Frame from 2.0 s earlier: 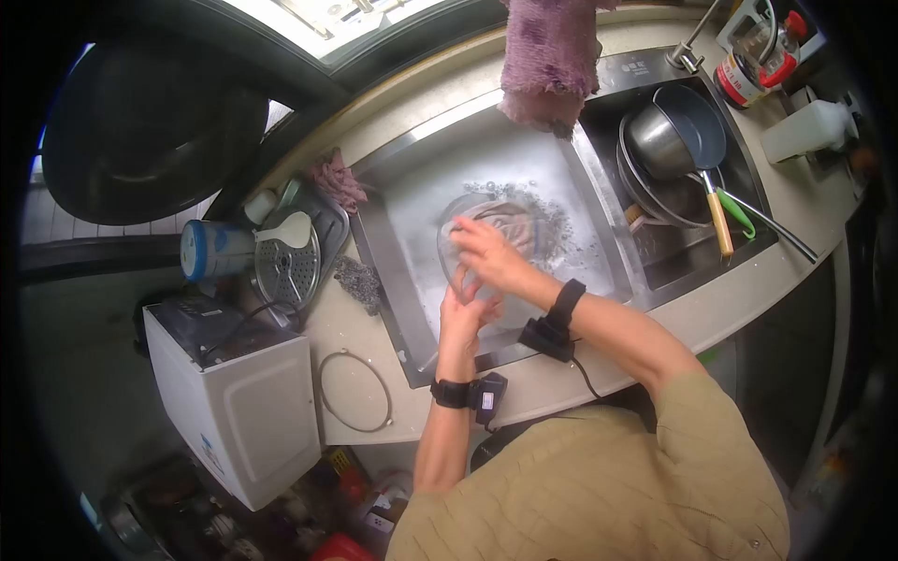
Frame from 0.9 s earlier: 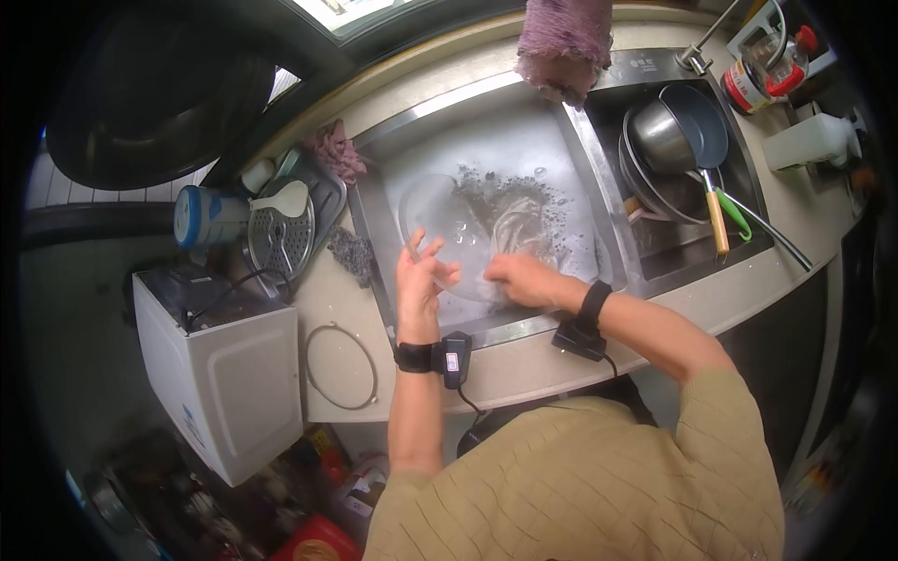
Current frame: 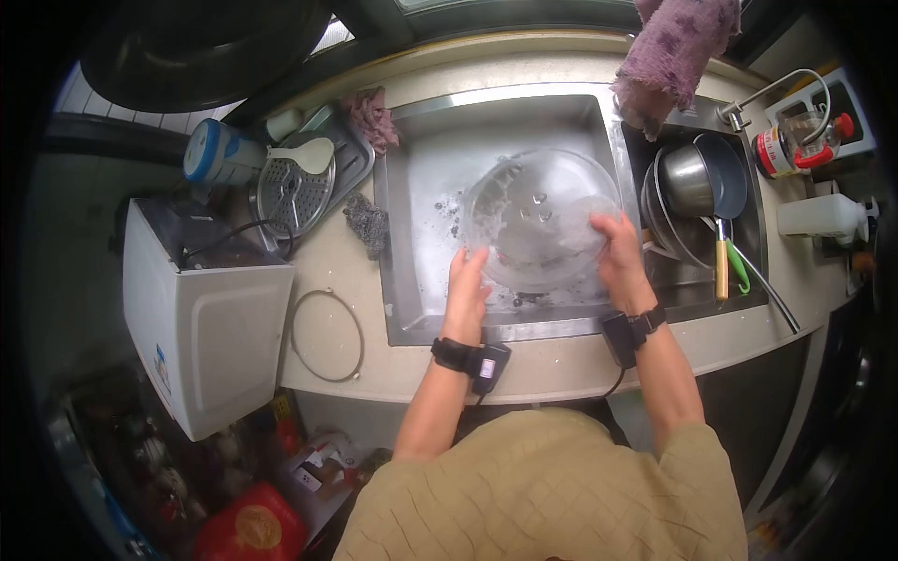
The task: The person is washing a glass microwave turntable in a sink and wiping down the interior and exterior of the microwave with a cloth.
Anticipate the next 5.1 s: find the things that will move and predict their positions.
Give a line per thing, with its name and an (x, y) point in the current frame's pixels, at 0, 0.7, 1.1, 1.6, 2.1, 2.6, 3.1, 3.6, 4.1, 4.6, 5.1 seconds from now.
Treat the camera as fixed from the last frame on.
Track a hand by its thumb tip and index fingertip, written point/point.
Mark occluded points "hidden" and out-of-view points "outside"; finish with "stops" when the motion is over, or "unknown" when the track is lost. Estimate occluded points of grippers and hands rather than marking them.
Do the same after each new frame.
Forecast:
round glass turntable plate: (542, 220) (485, 224) (485, 229) (502, 239) (501, 238) (508, 229) (504, 203) (507, 217) (574, 217) (506, 213) (509, 222)
gray dishcloth: (582, 224) (527, 257) (540, 248) (542, 241) (542, 246) (538, 249) (513, 208) (532, 227) (599, 224) (588, 253) (508, 200)
left hand: (478, 242)/(483, 236) (463, 241)/(456, 225) (470, 244)/(466, 231) (479, 246)/(475, 237) (480, 249)/(475, 239) (486, 245)/(480, 232) (505, 254)/(498, 235) (514, 261)/(497, 225) (530, 257)/(504, 236) (477, 245)/(472, 221) (498, 268)/(489, 236)
right hand: (596, 213)/(591, 197) (501, 281)/(499, 259) (504, 270)/(500, 263) (528, 251)/(518, 239) (516, 275)/(505, 261) (505, 257)/(501, 244) (482, 212)/(474, 190) (513, 197)/(525, 199) (596, 211)/(599, 197) (583, 214)/(586, 212) (518, 212)/(510, 178)

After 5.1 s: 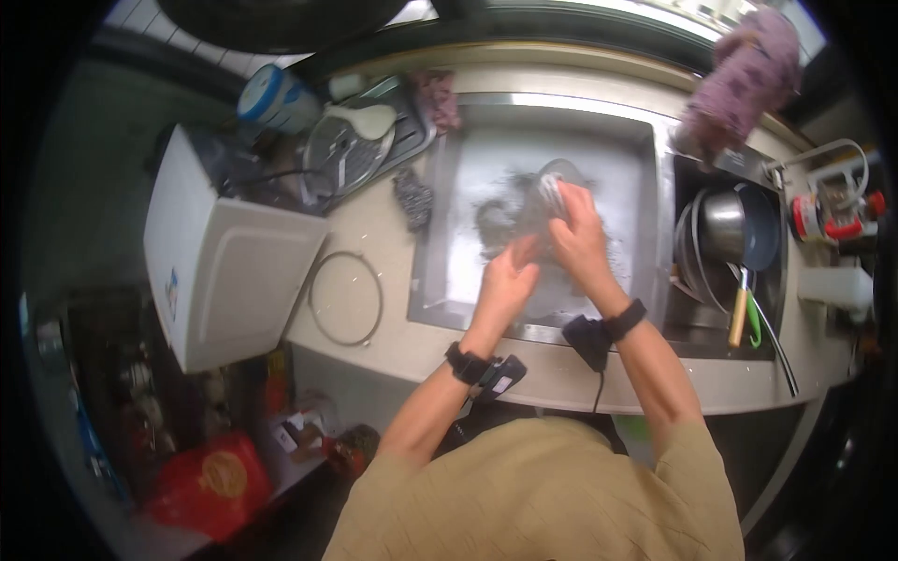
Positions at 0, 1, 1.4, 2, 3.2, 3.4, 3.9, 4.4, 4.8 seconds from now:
round glass turntable plate: (551, 224) (449, 316) (440, 324) (439, 324) (476, 238) (473, 216) (509, 280) (493, 244) (509, 252)
gray dishcloth: (554, 203) (585, 229) (564, 243) (502, 276) (582, 232) (565, 256) (592, 222) (594, 243) (598, 228)
left hand: (531, 265)/(529, 234) (403, 339)/(411, 324) (397, 346)/(403, 336) (396, 341)/(395, 325) (444, 290)/(429, 263) (455, 269)/(433, 248) (445, 250)/(459, 243) (434, 261)/(443, 252) (425, 246)/(455, 235)
right hand: (562, 217)/(560, 183) (583, 229)/(592, 189) (571, 256)/(580, 236) (494, 281)/(503, 259) (568, 227)/(583, 207) (550, 253)/(566, 236) (588, 233)/(591, 204) (578, 246)/(591, 230) (594, 235)/(603, 205)

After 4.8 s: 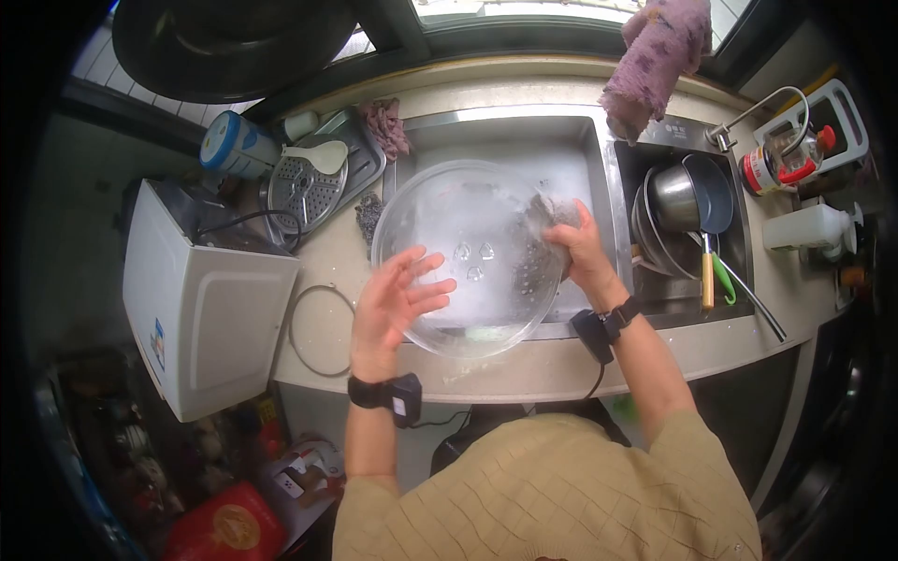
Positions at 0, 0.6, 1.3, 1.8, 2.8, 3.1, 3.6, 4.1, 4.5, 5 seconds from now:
round glass turntable plate: (470, 258) (458, 252) (499, 244) (501, 236) (443, 315) (431, 344) (417, 348) (387, 345) (353, 332) (357, 328)
gray dishcloth: (551, 222) (545, 244) (550, 222) (537, 226) (541, 241) (502, 269) (490, 286) (464, 290) (421, 288) (577, 264)
thin turntable roller ring: (326, 330) (326, 330) (326, 330) (326, 330) (326, 330) (326, 330) (325, 330) (298, 355) (357, 339) (509, 249)
left hand: (390, 264)/(417, 250) (407, 271)/(408, 263) (455, 253)/(455, 251) (473, 248)/(469, 243) (398, 346)/(401, 334) (392, 364)/(397, 351) (353, 366)/(347, 365) (319, 395)/(315, 394) (363, 388)/(358, 386) (515, 273)/(513, 273)
right hand: (548, 229)/(552, 200) (540, 254)/(552, 235) (551, 231)/(558, 217) (555, 239)/(556, 223) (555, 250)/(559, 225) (498, 277)/(500, 248) (486, 302)/(484, 269) (464, 298)/(471, 263) (415, 287)/(427, 261) (580, 255)/(584, 246)

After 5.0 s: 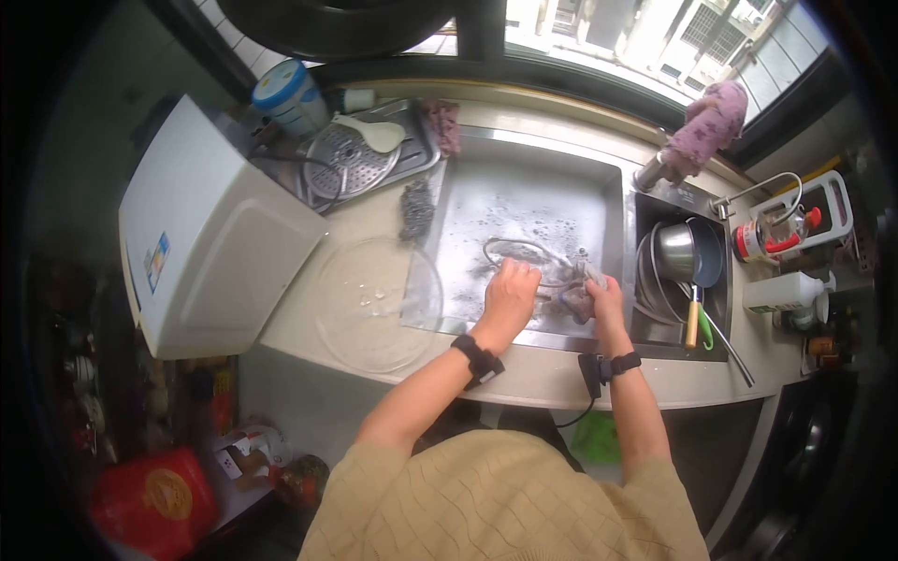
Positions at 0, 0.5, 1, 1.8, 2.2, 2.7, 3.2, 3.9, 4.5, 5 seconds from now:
gray dishcloth: (579, 290) (560, 271) (552, 259) (546, 278) (534, 277) (530, 280) (529, 254) (538, 272) (541, 271) (565, 269)
thin turntable roller ring: (529, 262) (527, 262) (526, 261) (475, 243) (485, 268) (483, 258) (497, 285) (367, 308) (360, 301) (360, 301)
left hand: (534, 283)/(533, 282) (498, 268)/(496, 268) (537, 283)/(536, 280) (444, 234)/(456, 233) (452, 239)/(467, 241) (451, 264)/(459, 261) (480, 256)/(491, 263) (326, 310)/(330, 304) (500, 298)/(489, 267) (551, 275)/(556, 253)
right hand: (585, 282)/(588, 276) (554, 281)/(560, 274) (549, 255)/(556, 248) (574, 271)/(574, 264) (524, 285)/(533, 266) (534, 267)/(545, 261) (532, 262)/(545, 251) (547, 291)/(549, 272) (560, 274)/(553, 263) (568, 283)/(556, 255)

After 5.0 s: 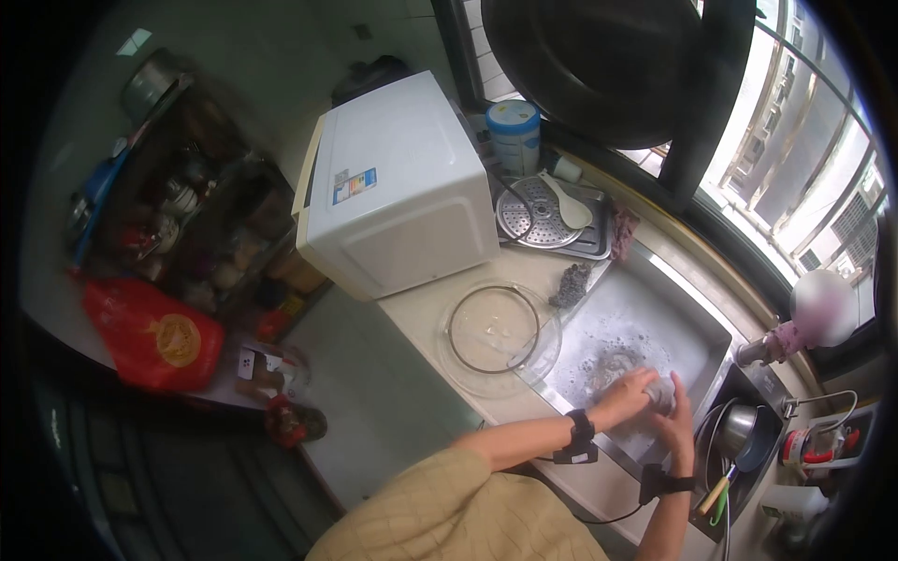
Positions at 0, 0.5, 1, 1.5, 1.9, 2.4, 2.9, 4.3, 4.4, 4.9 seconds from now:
gray dishcloth: (659, 396) (637, 398) (655, 408) (637, 395) (640, 390) (628, 385) (634, 386) (666, 408) (665, 414) (643, 399)
left hand: (648, 394)/(661, 380) (628, 375)/(635, 382) (639, 382)/(654, 384) (626, 353)/(646, 369) (644, 376)/(646, 369) (627, 390)/(628, 371) (626, 355)/(617, 360) (657, 437)/(663, 430) (650, 442)/(658, 435) (631, 450)/(637, 446)
right hand: (654, 409)/(658, 382) (642, 414)/(648, 383) (685, 392)/(665, 376) (643, 396)/(659, 380) (653, 373)/(660, 351) (636, 371)/(640, 360) (655, 378)/(653, 362) (662, 386)/(658, 390) (654, 391)/(652, 394) (633, 403)/(634, 406)

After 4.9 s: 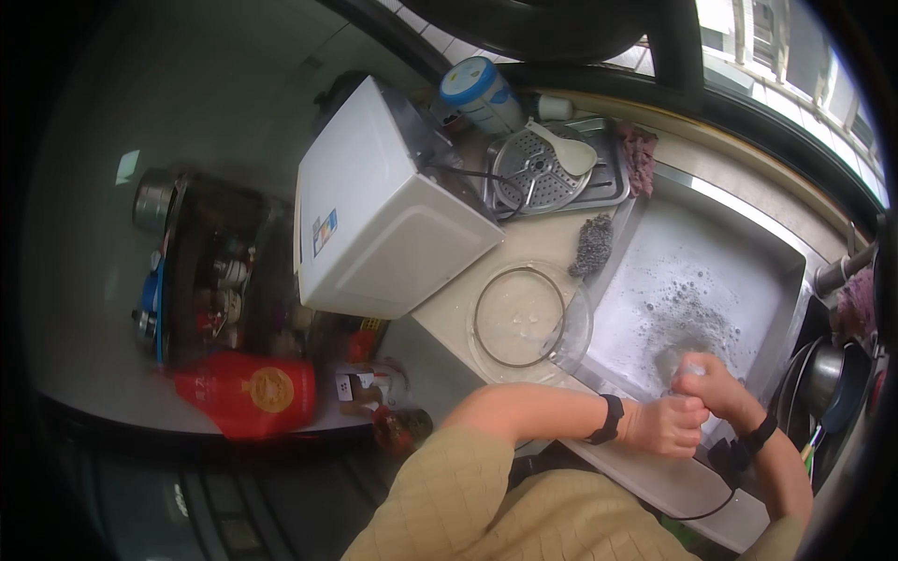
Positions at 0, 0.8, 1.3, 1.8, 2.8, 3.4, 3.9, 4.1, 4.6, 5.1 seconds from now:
gray dishcloth: (692, 376) (612, 393) (606, 390) (603, 392) (603, 391) (605, 389) (606, 389) (604, 389) (604, 388) (617, 401)
left hand: (679, 441)/(684, 437) (598, 402)/(602, 390) (591, 401)/(590, 386) (592, 400)/(590, 388) (591, 398)/(590, 386) (593, 398)/(591, 383) (593, 397)/(590, 384) (593, 397)/(590, 384) (593, 396)/(590, 383) (613, 396)/(614, 386)
right hand: (679, 383)/(682, 386) (688, 325)/(691, 319) (682, 329)/(686, 328) (689, 321)/(690, 321) (687, 315)/(687, 315) (682, 331)/(680, 326) (675, 337)/(683, 335) (679, 325)/(684, 325) (687, 334)/(686, 330) (699, 341)/(702, 325)

